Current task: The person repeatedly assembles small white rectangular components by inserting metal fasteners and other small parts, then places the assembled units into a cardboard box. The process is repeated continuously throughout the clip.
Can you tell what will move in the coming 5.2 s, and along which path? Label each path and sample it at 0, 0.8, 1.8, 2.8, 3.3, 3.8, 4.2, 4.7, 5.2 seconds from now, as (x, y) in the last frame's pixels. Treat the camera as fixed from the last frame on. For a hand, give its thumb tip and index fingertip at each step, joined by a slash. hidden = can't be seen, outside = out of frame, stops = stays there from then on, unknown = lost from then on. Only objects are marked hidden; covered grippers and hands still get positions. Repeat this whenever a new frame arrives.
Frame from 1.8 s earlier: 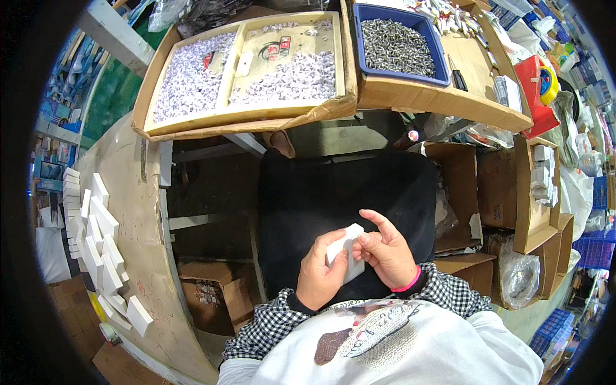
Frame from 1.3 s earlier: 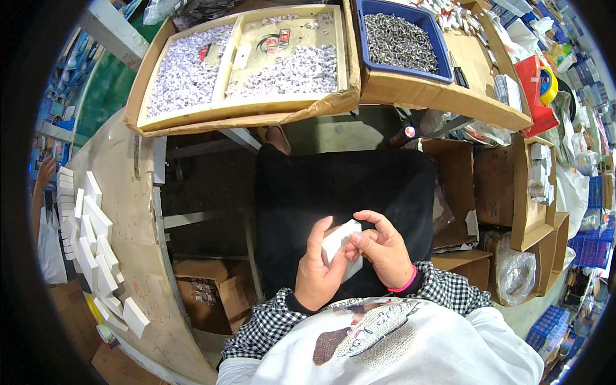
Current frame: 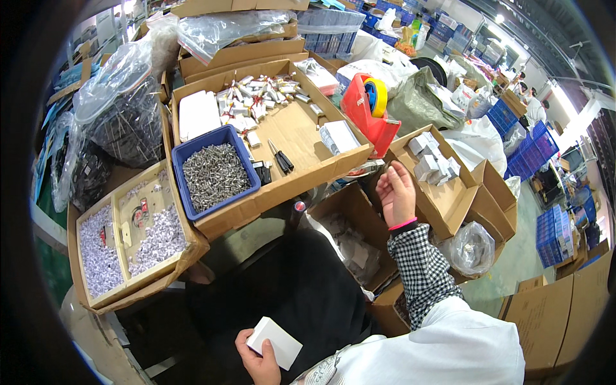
small white cardboard box: (275, 343) (276, 342) (288, 335) (303, 320) (289, 337) (278, 348) (287, 340) (280, 329) (280, 328)
left hand: (269, 342)/(252, 329) (270, 341)/(253, 329) (293, 337)/(277, 326) (319, 331)/(282, 305) (312, 332)/(271, 323) (314, 348)/(265, 336) (283, 345)/(271, 331) (257, 334)/(252, 317) (256, 329)/(251, 310)
right hand: (394, 169)/(392, 163) (363, 157)/(365, 160) (295, 312)/(287, 307) (310, 312)/(303, 305) (300, 336)/(285, 325) (293, 346)/(280, 339) (284, 334)/(276, 335) (271, 212)/(275, 210) (281, 145)/(286, 152)

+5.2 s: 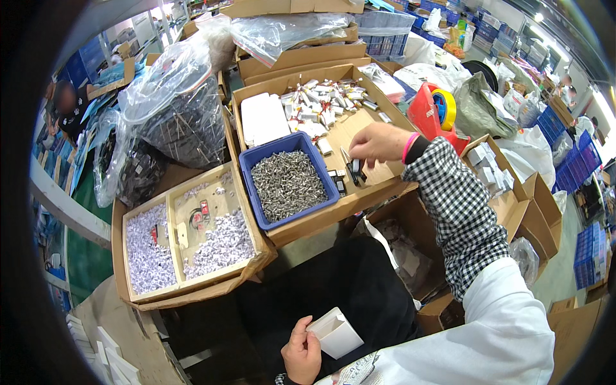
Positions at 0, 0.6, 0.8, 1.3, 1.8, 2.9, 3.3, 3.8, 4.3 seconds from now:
small white cardboard box: (335, 334) (333, 341) (333, 350) (333, 356) (336, 353) (317, 350) (302, 343) (294, 342) (272, 345)
slim black bar part: (360, 171) (365, 163) (375, 163) (334, 359) (331, 355) hidden hidden hidden hidden
left hand: (311, 334)/(309, 316) (312, 344)/(305, 326) (316, 356)/(307, 337) (326, 362)/(313, 342) (328, 359)/(314, 339) (300, 377)/(333, 331) (291, 368)/(315, 324) (286, 368)/(305, 326) (252, 369)/(285, 321)
right hand: (352, 154)/(355, 161) (351, 159)/(363, 152) (369, 154)/(369, 150) (350, 360)/(339, 354) (346, 348)/(331, 343) (210, 202)/(211, 192) (179, 199)/(178, 196) (166, 215)/(169, 209) (252, 340)/(249, 333)

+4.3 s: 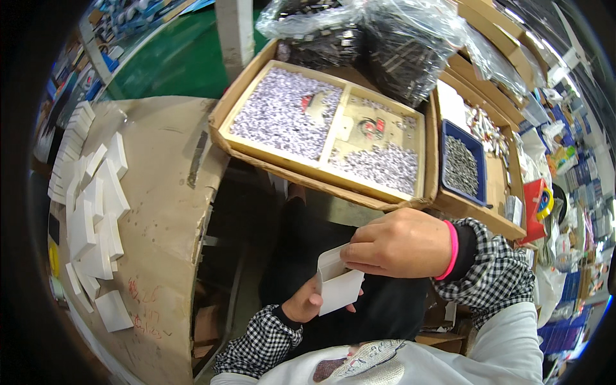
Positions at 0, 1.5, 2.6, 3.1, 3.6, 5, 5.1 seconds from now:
small white cardboard box: (339, 282) (384, 286) (380, 325) (385, 330) (387, 336) stops
left hand: (312, 296)/(355, 267) (367, 303)/(393, 273) (364, 311)/(368, 302) (375, 324)/(379, 306) (381, 332)/(385, 310) (372, 341)/(380, 322) (369, 339)/(377, 323)
right hand: (361, 267)/(361, 259) (429, 261)/(427, 252) (403, 314)/(394, 307) (396, 322)/(390, 309) (397, 323)/(395, 315) (406, 333)/(401, 323) (402, 335)/(398, 323)

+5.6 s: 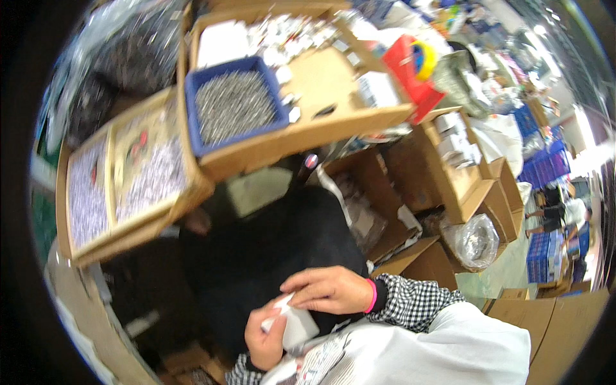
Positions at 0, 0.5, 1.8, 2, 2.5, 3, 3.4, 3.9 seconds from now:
small white cardboard box: (293, 322) (292, 319) (276, 309) (279, 308) (272, 309) (275, 306) (279, 310) (146, 339)
left hand: (282, 318)/(276, 309) (281, 312)/(276, 302) (270, 307)/(255, 295) (281, 308)/(266, 296) (281, 314)/(257, 299) (282, 318)/(269, 299) (273, 311)/(264, 303) (168, 347)/(134, 340)
right hand: (305, 298)/(297, 290) (442, 86)/(432, 90) (375, 167)/(367, 167) (304, 274)/(287, 247) (282, 302)/(271, 277) (279, 306)/(272, 282) (284, 320)/(278, 292) (277, 297)/(265, 286)

